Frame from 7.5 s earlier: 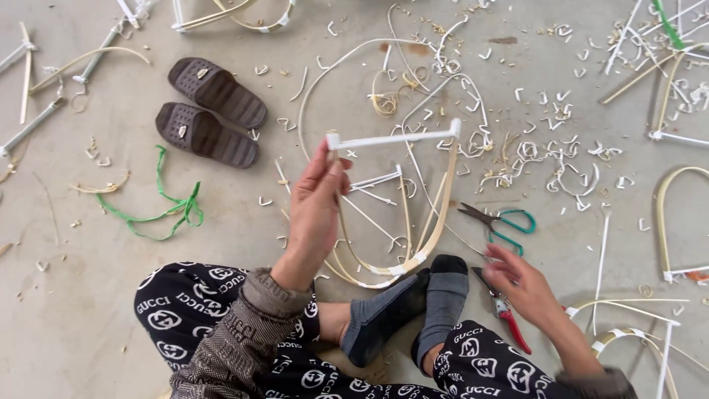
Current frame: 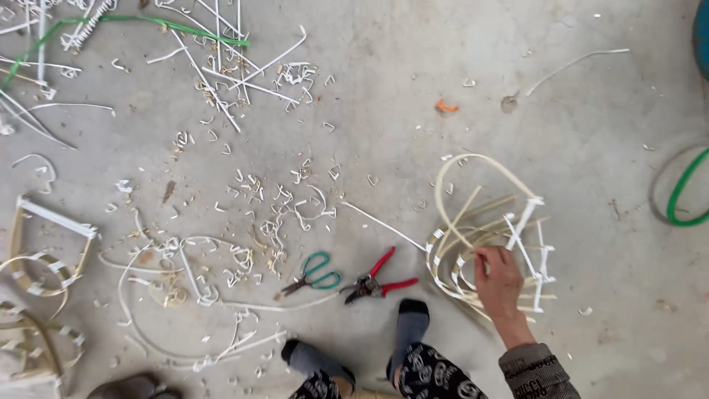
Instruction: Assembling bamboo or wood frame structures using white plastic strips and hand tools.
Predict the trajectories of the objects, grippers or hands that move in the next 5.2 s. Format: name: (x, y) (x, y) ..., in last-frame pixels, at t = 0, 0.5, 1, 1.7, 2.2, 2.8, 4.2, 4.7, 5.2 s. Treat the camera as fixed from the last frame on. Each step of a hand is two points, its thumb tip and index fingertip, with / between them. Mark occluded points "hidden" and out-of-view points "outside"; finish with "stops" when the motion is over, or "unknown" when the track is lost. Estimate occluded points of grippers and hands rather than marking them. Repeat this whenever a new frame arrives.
plain D-shaped bamboo frame: (487, 205) (520, 240) (520, 240) (520, 240) (520, 240) (520, 240) (520, 240) (520, 240) hidden
right hand: (474, 256)/(476, 251) (557, 342)/(566, 321) unknown

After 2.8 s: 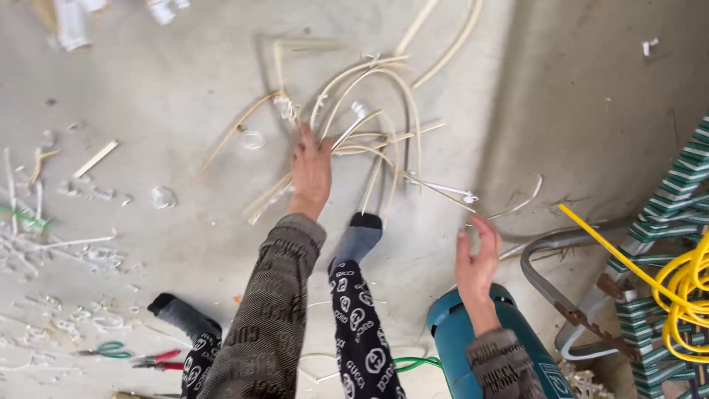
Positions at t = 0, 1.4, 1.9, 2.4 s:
short white-wrapped stick: (441, 187) (441, 187) (471, 112) hidden
left hand: (318, 158)/(321, 144) outside unknown
right hand: (461, 233)/(471, 218) (422, 210)/(429, 180) (446, 105)/(454, 103) (425, 56)/(447, 52)

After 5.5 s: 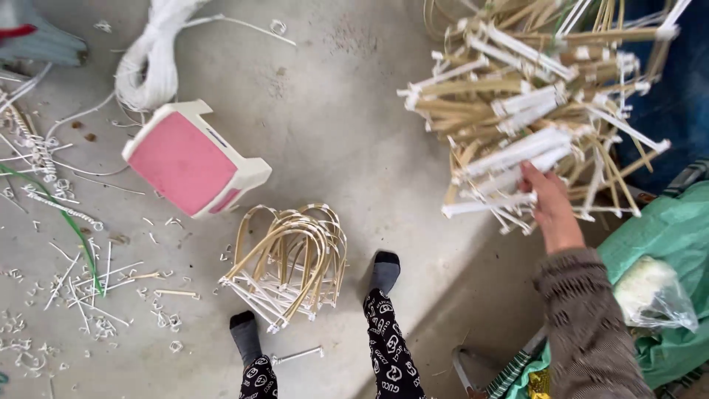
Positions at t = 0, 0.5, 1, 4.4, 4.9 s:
large bundle of bamboo frames: (532, 127) (622, 196) (509, 335) hidden hidden
right hand: (527, 164)/(526, 166) (667, 255)/(659, 260) outside outside unknown

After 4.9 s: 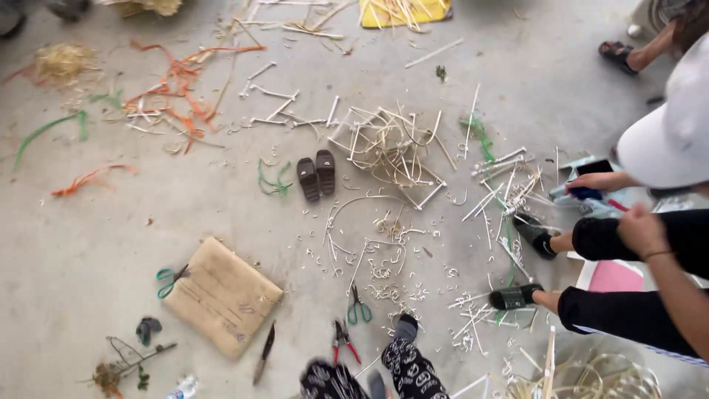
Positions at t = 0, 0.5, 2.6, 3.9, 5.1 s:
bunch of loose curved bamboo strips: (393, 142) (393, 142) hidden (281, 93) (281, 93)

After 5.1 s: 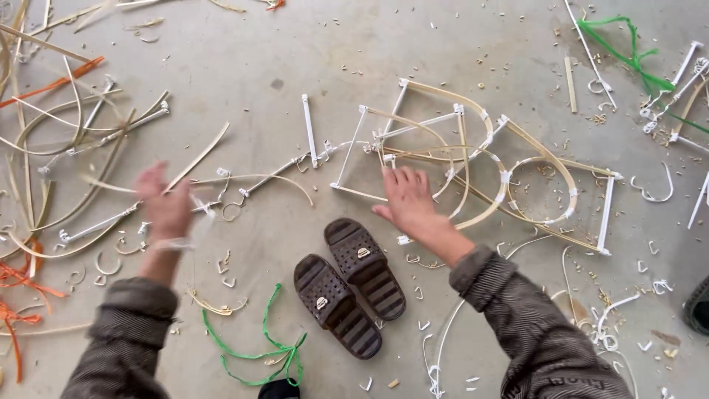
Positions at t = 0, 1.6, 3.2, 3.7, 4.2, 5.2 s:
right hand: (373, 205)/(380, 162) (642, 308)/(652, 313) (467, 249)/(468, 255) outside outside outside

